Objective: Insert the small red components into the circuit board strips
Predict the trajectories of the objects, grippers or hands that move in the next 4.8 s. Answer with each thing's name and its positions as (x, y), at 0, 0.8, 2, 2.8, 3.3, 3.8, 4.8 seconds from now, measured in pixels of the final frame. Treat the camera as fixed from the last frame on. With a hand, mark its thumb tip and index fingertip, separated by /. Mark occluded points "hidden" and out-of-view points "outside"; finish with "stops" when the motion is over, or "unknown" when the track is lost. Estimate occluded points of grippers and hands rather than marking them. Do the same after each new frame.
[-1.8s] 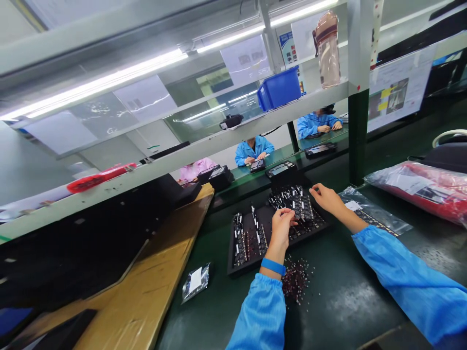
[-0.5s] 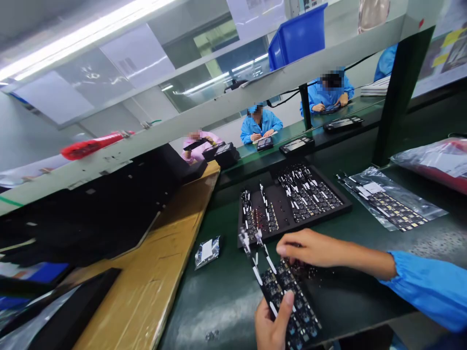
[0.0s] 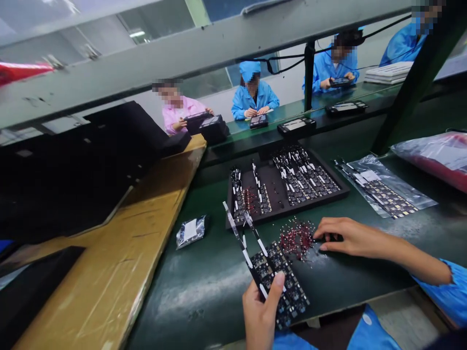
black circuit board panel with ribbon strips: (280, 284) (283, 281) (290, 294) (290, 297) stops
right hand: (322, 247)/(314, 241) (303, 229)/(301, 230) (297, 254)/(301, 259) (299, 260)/(303, 261) (299, 260)/(304, 262) (300, 262)/(304, 263) (303, 265)/(304, 262)

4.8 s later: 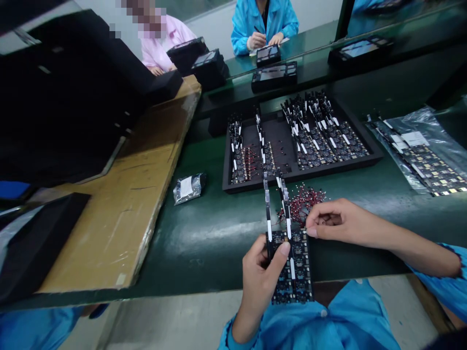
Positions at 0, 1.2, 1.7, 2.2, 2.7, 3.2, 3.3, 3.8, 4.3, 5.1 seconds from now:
black circuit board panel with ribbon strips: (291, 265) (291, 261) (290, 268) (291, 266) (291, 267) (291, 269) (290, 269) (289, 254) (283, 249) (283, 250)
small red component: (305, 230) (305, 234) (303, 235) (302, 234) (302, 234) (301, 233) (301, 233) (304, 218) hidden hidden
left hand: (286, 247)/(284, 241) (284, 248)/(284, 237) (282, 243)/(281, 243) (283, 242)/(281, 243) (283, 242)/(281, 243) (282, 242)/(280, 244) (282, 242)/(280, 244) (285, 247)/(281, 237) (277, 243)/(271, 231) (277, 242)/(274, 231)
right hand: (310, 239)/(311, 235) (307, 237)/(305, 239) (308, 249)/(304, 241) (304, 237)/(305, 238) (306, 239)/(303, 238) (303, 238)/(305, 237) (303, 236)/(304, 236) (308, 216)/(305, 219) (331, 208)/(325, 207) (318, 189)/(316, 193)

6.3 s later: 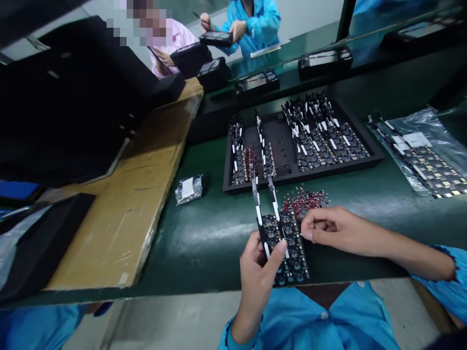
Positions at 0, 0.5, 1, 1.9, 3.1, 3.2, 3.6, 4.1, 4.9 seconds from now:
left hand: (283, 244)/(276, 232) (286, 247)/(279, 234) (287, 248)/(280, 236) (280, 245)/(279, 237) (273, 242)/(271, 231) (274, 242)/(271, 231) (278, 242)/(274, 232) stops
right hand: (304, 240)/(307, 240) (303, 229)/(306, 234) (303, 229)/(307, 233) (306, 243)/(305, 237) (323, 194)/(318, 196) (323, 197)/(318, 197) (316, 201)/(320, 200) (317, 195)/(316, 197) (313, 203)/(309, 207)

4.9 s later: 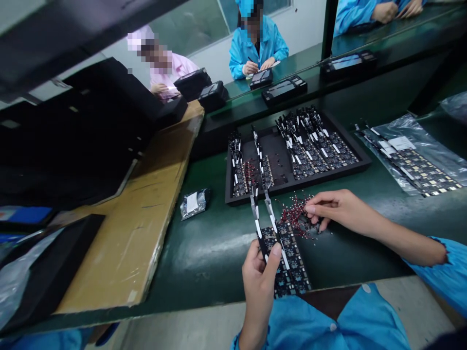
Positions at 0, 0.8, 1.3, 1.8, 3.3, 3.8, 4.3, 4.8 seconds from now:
small red component: (305, 209) (308, 239) (299, 243) stops
right hand: (308, 209)/(306, 213) (316, 243)/(309, 242) (305, 248)/(301, 251) (302, 246)/(301, 250) stops

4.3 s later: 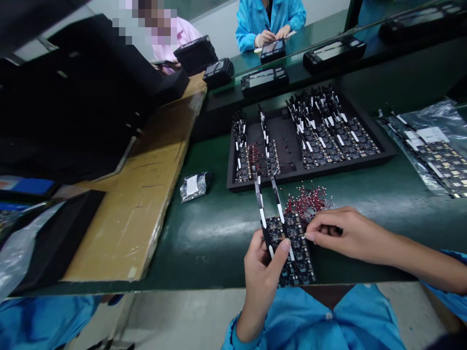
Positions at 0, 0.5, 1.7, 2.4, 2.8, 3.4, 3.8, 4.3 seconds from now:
left hand: (286, 244)/(279, 230) (287, 243)/(279, 230) (289, 245)/(279, 234) (289, 244)/(279, 232) (289, 244)/(279, 232) (279, 244)/(271, 228) stops
right hand: (309, 239)/(309, 243) (308, 240)/(309, 245) (306, 244)/(308, 247) (308, 245)/(309, 249) (307, 250)/(309, 249) (319, 207)/(316, 213) (337, 204)/(332, 203) (319, 213)/(312, 208)

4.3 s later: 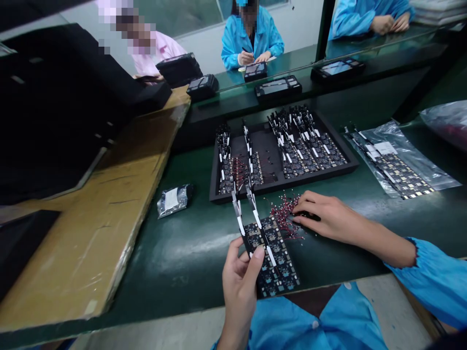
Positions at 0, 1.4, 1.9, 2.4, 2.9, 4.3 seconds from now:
black circuit board panel with ribbon strips: (271, 257) (268, 247) stops
small red component: hidden (298, 229) (290, 241) (291, 243) stops
left hand: (260, 251)/(252, 236) (262, 251)/(241, 227) (271, 254)/(247, 228) (273, 255)/(251, 230) (274, 256)/(251, 228) (268, 250)/(267, 241)
right hand: (299, 219)/(293, 215) (301, 229)/(302, 234) (294, 243)/(295, 250) (296, 243)/(296, 250) (294, 243)/(296, 250) (289, 247)/(293, 254)

